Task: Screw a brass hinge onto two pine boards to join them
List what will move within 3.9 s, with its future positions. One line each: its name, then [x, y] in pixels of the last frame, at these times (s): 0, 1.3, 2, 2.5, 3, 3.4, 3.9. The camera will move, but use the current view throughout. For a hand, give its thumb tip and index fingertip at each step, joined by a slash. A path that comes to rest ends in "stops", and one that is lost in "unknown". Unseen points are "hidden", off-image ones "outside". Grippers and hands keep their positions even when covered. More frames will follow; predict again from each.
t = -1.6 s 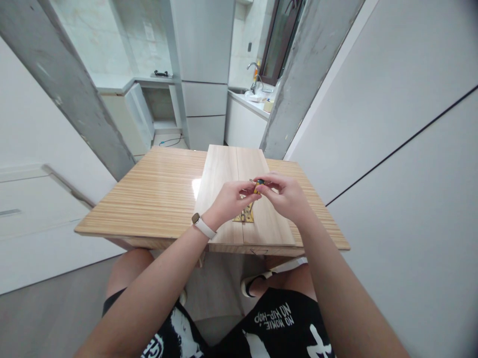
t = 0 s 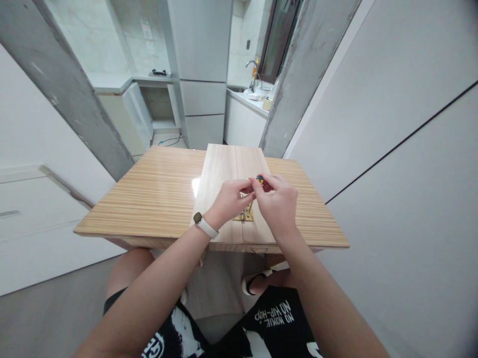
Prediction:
yellow and black screwdriver: [258, 183] [255, 187] [262, 178] [288, 203] [284, 207] [285, 206] [302, 209]
small metal screw: hidden hidden [250, 180] [250, 180] [251, 181] [234, 188] [227, 212]
left hand: [258, 192]/[260, 193] [256, 194]/[262, 191] [224, 190]/[226, 186] [244, 183]/[248, 179] [247, 180]/[248, 183] [229, 188]/[232, 190] [223, 212]/[229, 213]
right hand: [254, 179]/[253, 181] [257, 183]/[254, 180] [264, 172]/[264, 172] [302, 203]/[300, 205] [299, 207]/[295, 209] [299, 207]/[296, 209] [313, 205]/[311, 201]

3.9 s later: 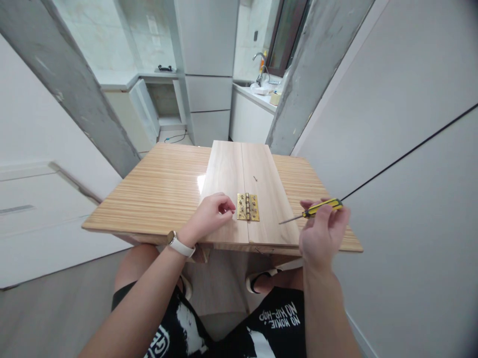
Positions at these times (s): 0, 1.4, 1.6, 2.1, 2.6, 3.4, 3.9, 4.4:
yellow and black screwdriver: [314, 211] [260, 219] [287, 199] [262, 190] [254, 191] [253, 188] [243, 193] [243, 189]
small metal screw: [233, 212] hidden hidden [243, 212] stops
left hand: [229, 212]/[234, 213] [240, 214]/[247, 206] [242, 214]/[248, 206] [243, 215]/[248, 207] [242, 215]/[247, 208] [241, 214]/[248, 206] [241, 215]/[247, 211] [241, 215]/[247, 212]
right hand: [327, 207]/[324, 202] [248, 216]/[255, 210] [275, 195]/[272, 200] [278, 179]/[257, 180] [266, 179]/[250, 184] [248, 179]/[250, 182] [244, 176]/[239, 184] [250, 177]/[241, 182]

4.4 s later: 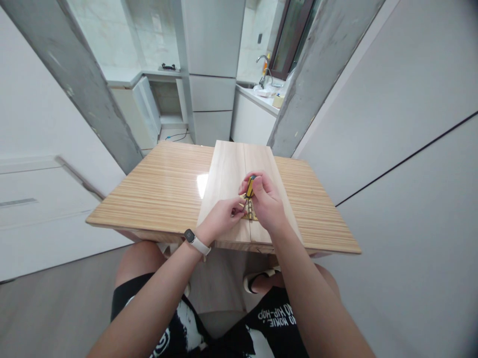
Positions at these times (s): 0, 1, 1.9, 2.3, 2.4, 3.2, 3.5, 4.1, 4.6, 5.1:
left hand: [245, 214]/[250, 212] [256, 198]/[251, 192] [256, 198]/[256, 192] [258, 196]/[255, 192] [257, 195]/[253, 193] [258, 196]/[253, 193] [257, 195]/[253, 196] [259, 197]/[256, 189] [253, 195]/[255, 192] [259, 202]/[254, 190]
right hand: [256, 177]/[247, 181] [254, 178]/[249, 177] [256, 181]/[250, 176] [252, 180]/[256, 180] [251, 180]/[258, 183] [247, 184]/[254, 183] [253, 183]/[252, 175] [249, 183]/[258, 185] [257, 186]/[248, 177] [253, 184]/[262, 184]

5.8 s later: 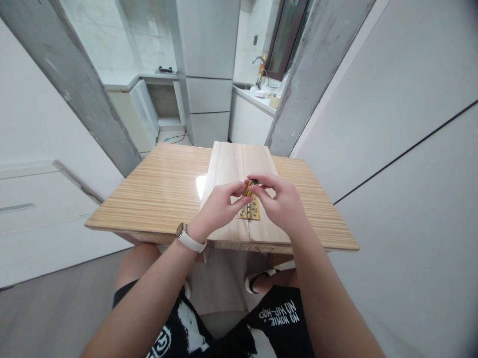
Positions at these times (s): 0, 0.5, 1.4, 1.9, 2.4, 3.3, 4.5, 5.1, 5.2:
right hand: [253, 187]/[247, 180] [246, 183]/[261, 190] [249, 184]/[260, 190] [255, 187]/[249, 181] [251, 184]/[264, 190] [254, 186]/[258, 187] [259, 187]/[246, 181] [252, 184]/[255, 184] [250, 184]/[256, 186]

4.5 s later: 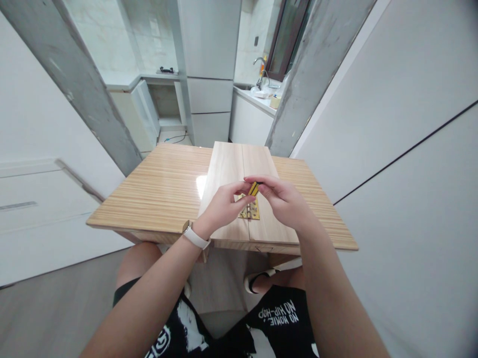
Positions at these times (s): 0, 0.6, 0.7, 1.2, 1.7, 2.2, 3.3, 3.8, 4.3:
right hand: [259, 187]/[245, 180] [252, 183]/[254, 183] [249, 183]/[255, 185] [257, 184]/[249, 175] [257, 185]/[253, 180] [252, 182]/[262, 190] [249, 185]/[255, 187] [250, 187]/[252, 182] [253, 187]/[250, 182]

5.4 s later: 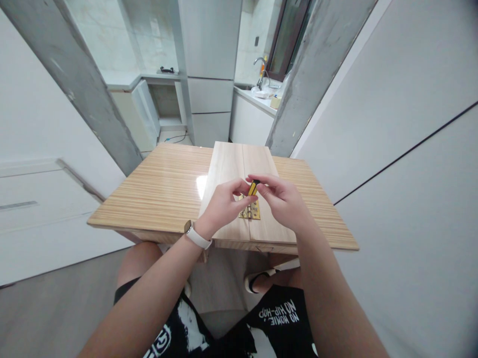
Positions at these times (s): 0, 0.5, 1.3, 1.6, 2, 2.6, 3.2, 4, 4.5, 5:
left hand: [257, 196]/[252, 196] [258, 199]/[255, 190] [256, 194]/[254, 195] [254, 196]/[259, 192] [258, 198]/[256, 188] [256, 195]/[258, 194] [257, 199]/[258, 195] [258, 195]/[263, 190] [257, 196]/[262, 192] [256, 200]/[254, 193]
right hand: [257, 185]/[248, 178] [254, 187]/[256, 186] [256, 186]/[251, 174] [255, 186]/[250, 180] [256, 186]/[260, 189] [253, 185]/[260, 189] [258, 187]/[248, 182] [254, 185]/[254, 180] [258, 187]/[251, 181] [255, 188]/[251, 184]

